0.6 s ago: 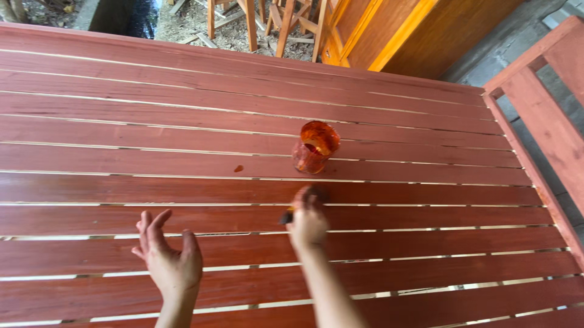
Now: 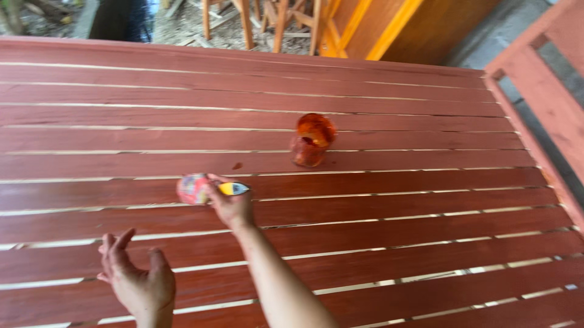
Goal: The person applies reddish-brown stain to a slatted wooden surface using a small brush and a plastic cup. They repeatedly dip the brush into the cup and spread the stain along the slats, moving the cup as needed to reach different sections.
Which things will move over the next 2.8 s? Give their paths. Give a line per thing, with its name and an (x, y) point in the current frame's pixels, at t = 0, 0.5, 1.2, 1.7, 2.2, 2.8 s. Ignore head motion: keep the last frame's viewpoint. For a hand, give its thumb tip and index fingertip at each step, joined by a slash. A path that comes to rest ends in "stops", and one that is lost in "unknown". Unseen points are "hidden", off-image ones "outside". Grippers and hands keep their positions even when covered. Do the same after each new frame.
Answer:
small paintbrush with yellow and black handle: (210, 189) (429, 185) (449, 183) (474, 180) (477, 204) (447, 221)
left hand: (153, 249)/(132, 230) (356, 223)/(347, 200) (398, 218)/(389, 195) (398, 214)/(390, 192) (390, 205)/(383, 184) (390, 211)/(382, 187)
right hand: (206, 184)/(208, 174) (430, 183)/(431, 176) (453, 178)/(456, 178) (475, 172)/(479, 174) (476, 201)/(473, 196) (442, 218)/(440, 209)

